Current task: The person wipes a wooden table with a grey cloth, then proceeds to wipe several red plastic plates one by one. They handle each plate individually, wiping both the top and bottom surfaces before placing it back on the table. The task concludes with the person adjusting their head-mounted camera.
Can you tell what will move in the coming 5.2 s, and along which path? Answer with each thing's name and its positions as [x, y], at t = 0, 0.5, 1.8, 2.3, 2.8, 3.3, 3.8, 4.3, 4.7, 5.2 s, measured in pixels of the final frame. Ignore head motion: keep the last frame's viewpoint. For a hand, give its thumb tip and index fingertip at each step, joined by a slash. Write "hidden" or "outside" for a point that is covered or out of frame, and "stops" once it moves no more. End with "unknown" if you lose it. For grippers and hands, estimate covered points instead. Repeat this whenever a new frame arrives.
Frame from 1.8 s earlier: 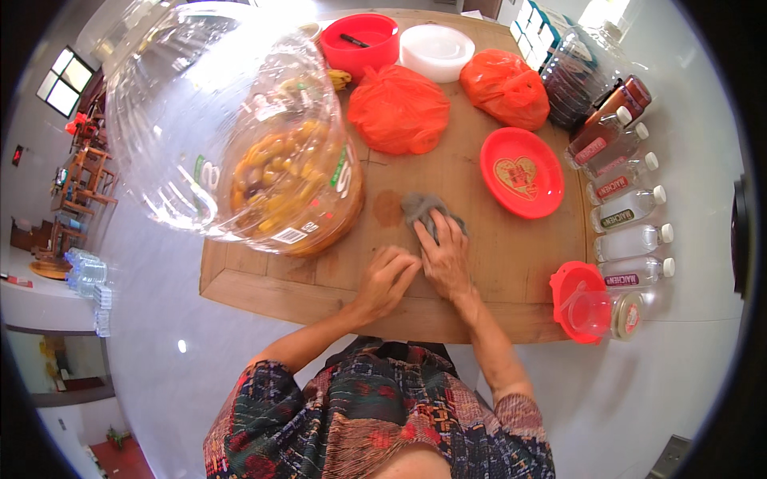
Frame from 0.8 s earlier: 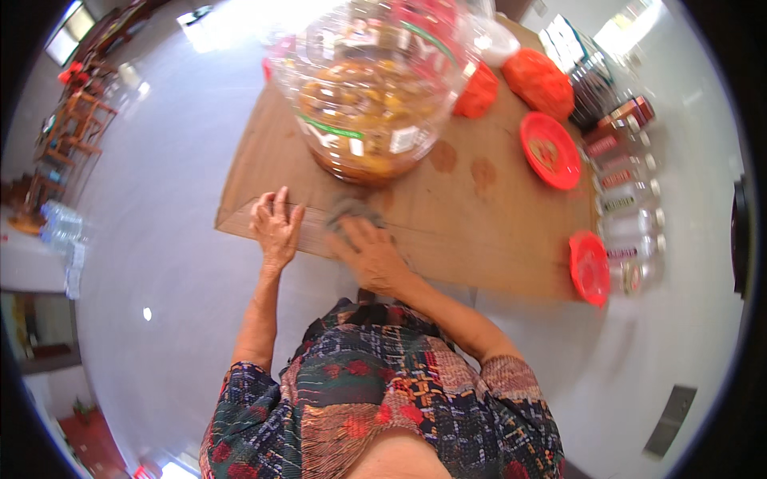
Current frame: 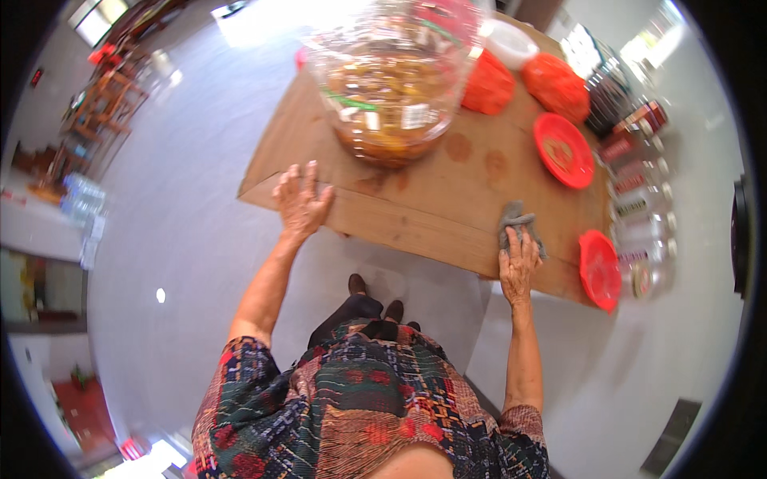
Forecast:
grey cloth: [519, 229] [318, 170] [321, 210] [526, 234] [516, 229] [335, 189] [367, 224] [512, 275] [538, 248] [360, 172]
left hand: [329, 190]/[312, 165] [276, 189]/[260, 173] [273, 176]/[264, 173] [303, 181]/[290, 155] [310, 181]/[297, 155] [275, 171]/[270, 162] [293, 188]/[297, 187] [280, 183]/[279, 181] [279, 183]/[276, 183] [286, 188]/[285, 184]
right hand: [501, 254]/[508, 230] [323, 204]/[311, 171] [335, 232]/[318, 213] [508, 245]/[531, 234] [494, 233]/[519, 230] [324, 212]/[327, 188] [364, 245]/[359, 244] [497, 281]/[497, 277] [530, 265]/[545, 248] [348, 198]/[356, 166]

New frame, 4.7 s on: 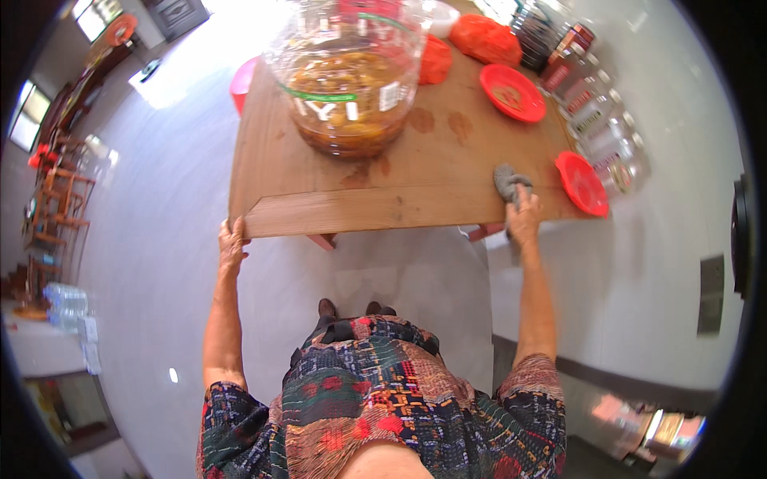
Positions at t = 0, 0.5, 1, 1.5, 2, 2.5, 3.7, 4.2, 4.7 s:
grey cloth: [512, 188] [308, 178] [236, 214] [260, 142] [277, 80] [268, 125] [256, 53] [171, 118] [151, 114]
left hand: [242, 217]/[239, 220] [251, 220]/[249, 217] [245, 246]/[253, 244] [222, 250]/[232, 249] [185, 220]/[193, 222] [187, 202]/[195, 204] [191, 133]/[194, 138] [182, 130]/[176, 131] [158, 119]/[166, 118]
right hand: [511, 207]/[518, 186] [314, 207]/[310, 173] [257, 234]/[245, 223] [272, 154]/[268, 144] [290, 85]/[287, 73] [290, 134]/[292, 121] [271, 55]/[270, 53] [181, 117]/[180, 117] [160, 116]/[162, 108]

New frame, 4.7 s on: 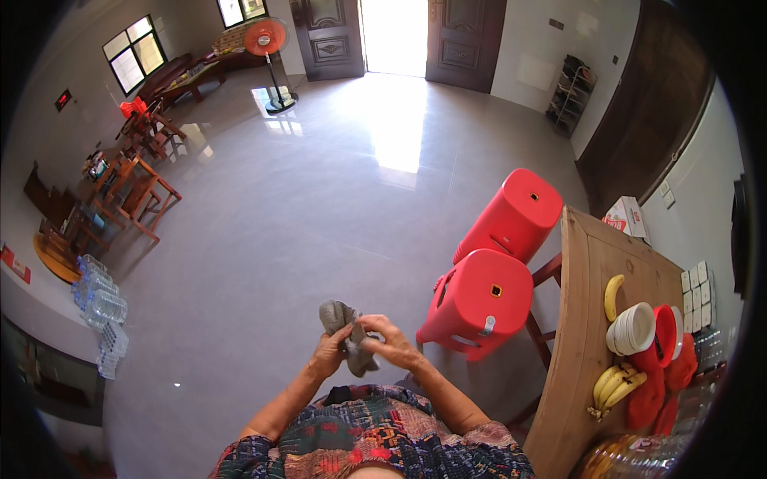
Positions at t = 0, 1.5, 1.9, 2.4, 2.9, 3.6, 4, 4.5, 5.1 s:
grey cloth: [348, 334] [484, 286] stops
left hand: [348, 326]/[357, 321] [327, 370]/[319, 367] [304, 414]/[302, 418] [334, 446]/[358, 445] [315, 434]/[336, 430] [276, 416]/[299, 424] [271, 397]/[287, 407] [269, 386]/[278, 388] [266, 407]/[260, 404]
right hand: [363, 344]/[361, 316] [503, 281]/[501, 279] [448, 304]/[444, 301] [356, 379]/[350, 376] [344, 370]/[339, 363] [361, 380]/[357, 374] [366, 386]/[365, 379] [297, 381]/[288, 381] [302, 376]/[295, 375]

